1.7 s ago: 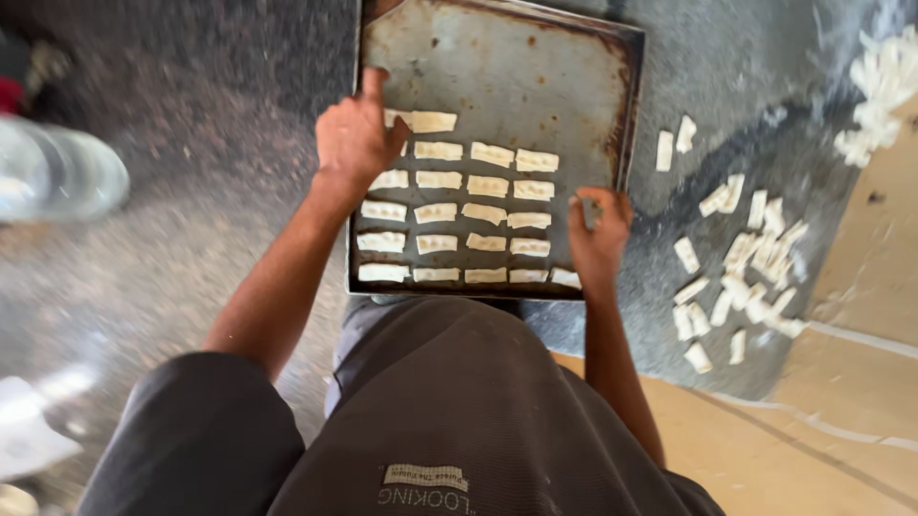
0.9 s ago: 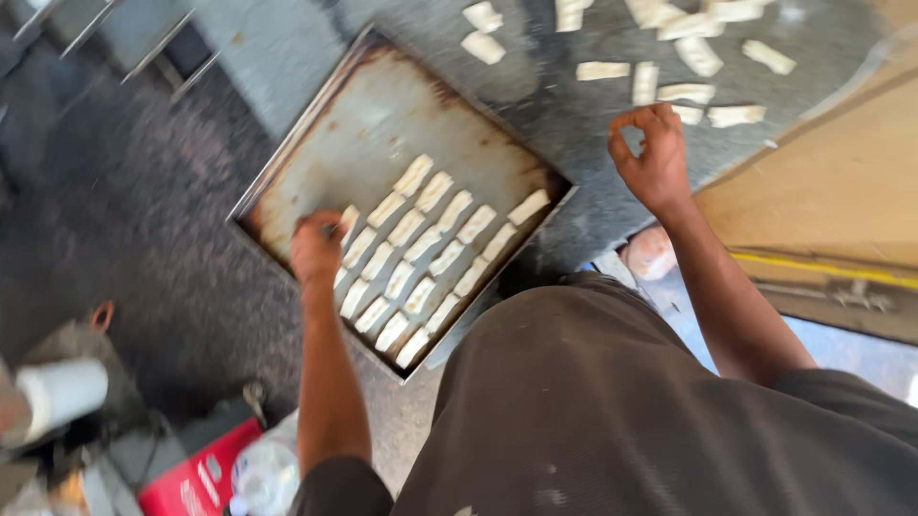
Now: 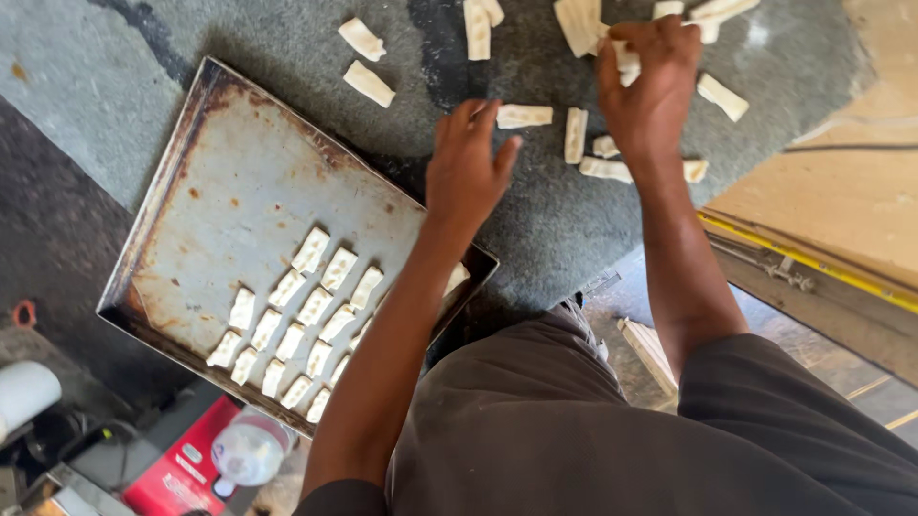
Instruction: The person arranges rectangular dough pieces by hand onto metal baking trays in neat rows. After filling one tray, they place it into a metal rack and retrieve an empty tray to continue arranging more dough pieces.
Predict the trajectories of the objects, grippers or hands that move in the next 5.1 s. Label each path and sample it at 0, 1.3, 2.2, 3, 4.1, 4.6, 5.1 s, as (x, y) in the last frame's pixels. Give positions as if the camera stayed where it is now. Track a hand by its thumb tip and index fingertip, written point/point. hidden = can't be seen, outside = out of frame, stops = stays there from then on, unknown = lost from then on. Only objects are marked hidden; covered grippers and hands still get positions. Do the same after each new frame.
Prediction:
rectangular dough piece: (524, 116) (518, 130) hidden (258, 263) stops
rectangular dough piece: (625, 60) (574, 203) (270, 248) (281, 223) stops
rectangular dough piece: (607, 146) (607, 146) (607, 146) (607, 146) (608, 166) (345, 295) (206, 318)
left hand: (516, 138)/(497, 106) (503, 147)/(493, 139) (234, 295)/(232, 289) (289, 316)/(279, 311) (493, 299)/(485, 274) (342, 322)/(341, 320) (182, 348)/(188, 355)
right hand: (604, 51)/(612, 37) (580, 226)/(583, 213) (271, 223)/(262, 214) (642, 147)/(636, 136) (611, 177)/(616, 150) (557, 190)/(557, 173) (599, 169)/(606, 142)

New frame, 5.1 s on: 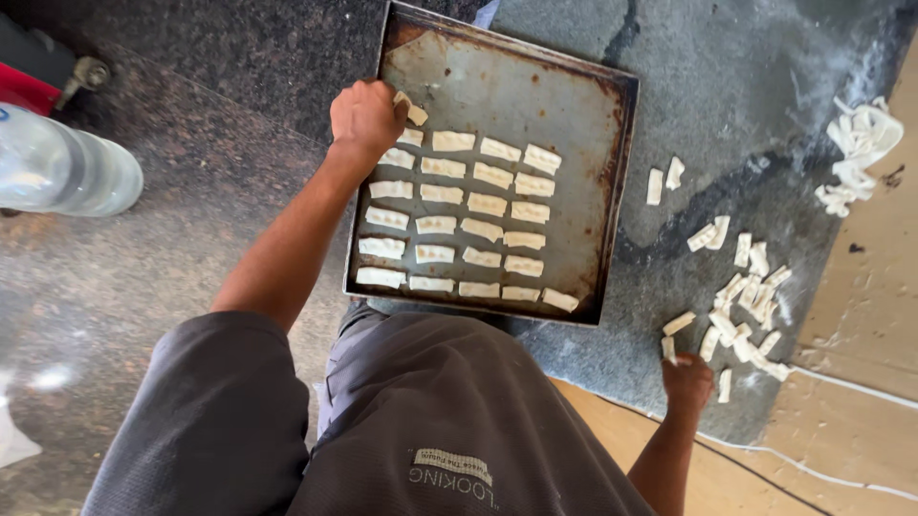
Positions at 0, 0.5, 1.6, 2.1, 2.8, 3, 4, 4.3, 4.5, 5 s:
rectangular dough piece: (668, 348) (666, 342) (456, 108) stops
rectangular dough piece: (709, 343) (709, 343) (709, 343) (709, 343) (720, 336) (715, 341) (482, 108) (505, 117) (503, 121) (495, 117)
rectangular dough piece: hidden hidden hidden hidden hidden hidden (717, 329) (694, 221) (610, 130) (552, 125)
left hand: (407, 102)/(390, 106) (396, 94)/(390, 71) (415, 103)/(411, 87) (460, 142)/(459, 111) (561, 282)/(556, 255) (595, 295)/(589, 272) (491, 107)/(486, 96) (508, 111)/(504, 103) (507, 110)/(503, 102) (536, 125)/(537, 113)
right hand: (666, 352)/(679, 346) (661, 343)/(680, 332) (511, 163)/(517, 141) (655, 313)/(671, 307) (714, 352)/(724, 356) (717, 331)/(730, 338) (711, 337)/(718, 335) (694, 235)/(713, 226) (619, 143)/(628, 131) (615, 181)/(614, 170)

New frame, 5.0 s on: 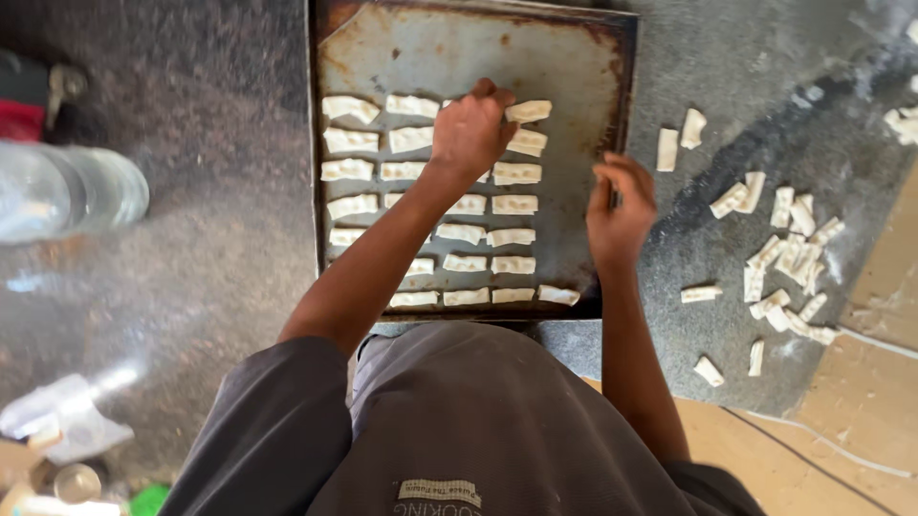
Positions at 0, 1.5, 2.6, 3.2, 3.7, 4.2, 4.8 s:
rectangular dough piece: (729, 201) (729, 201) (534, 199) (351, 67) (372, 74) (357, 69) (341, 72)
rectangular dough piece: (752, 191) (752, 191) (690, 220) (678, 197) (452, 83) (403, 61) (405, 70)
left hand: (506, 117)/(506, 102) (511, 113)/(521, 99) (564, 220)/(560, 200) (342, 79)/(332, 61) (336, 66)/(341, 64) (319, 59)/(322, 52) (268, 211)/(258, 192)
right hand: (604, 179)/(601, 168) (736, 267)/(749, 263) (706, 238)/(715, 227) (679, 215)/(682, 202) (461, 90)/(454, 73) (410, 60)/(404, 50) (434, 99)/(433, 80)

